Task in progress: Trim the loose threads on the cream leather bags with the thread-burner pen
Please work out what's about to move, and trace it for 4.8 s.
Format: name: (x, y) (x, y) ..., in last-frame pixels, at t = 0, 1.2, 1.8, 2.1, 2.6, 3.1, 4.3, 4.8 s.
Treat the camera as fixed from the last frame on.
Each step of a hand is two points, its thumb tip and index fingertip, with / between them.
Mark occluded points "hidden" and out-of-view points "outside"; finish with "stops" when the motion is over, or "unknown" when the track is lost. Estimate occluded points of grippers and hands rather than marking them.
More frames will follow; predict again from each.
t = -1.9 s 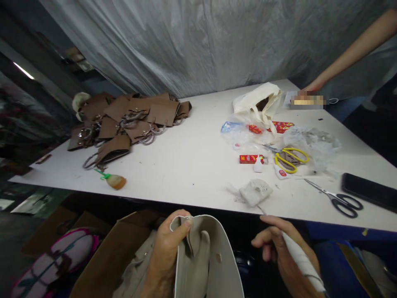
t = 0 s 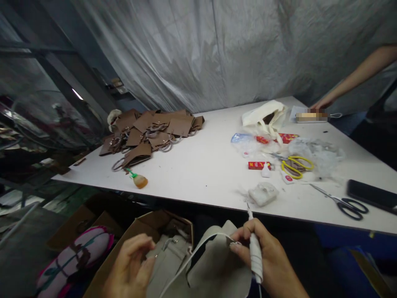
cream leather bag: (212, 267) hidden (229, 218) (182, 210) (250, 231) (245, 225) (259, 234) (253, 233)
white thread-burner pen: (255, 250) (301, 207) (299, 225) (325, 223) (294, 200) (285, 198) (282, 209) (283, 205)
right hand: (234, 246)/(244, 244) (285, 196)/(278, 196) (288, 213)/(275, 202) (309, 204)/(295, 197) (277, 192)/(274, 195) (270, 192)/(267, 194) (266, 205)/(268, 220) unknown

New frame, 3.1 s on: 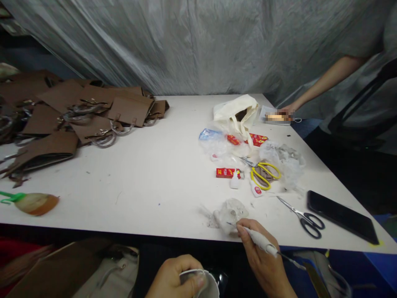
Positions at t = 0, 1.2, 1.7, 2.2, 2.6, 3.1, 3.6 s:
cream leather bag: (205, 286) outside outside outside outside outside outside
white thread-burner pen: (259, 239) (256, 259) (256, 251) (257, 243) (274, 249) (241, 261) (237, 256)
left hand: (202, 278)/(203, 283) (223, 291)/(221, 291) unknown
right hand: (240, 229)/(236, 230) (235, 256)/(237, 277) unknown

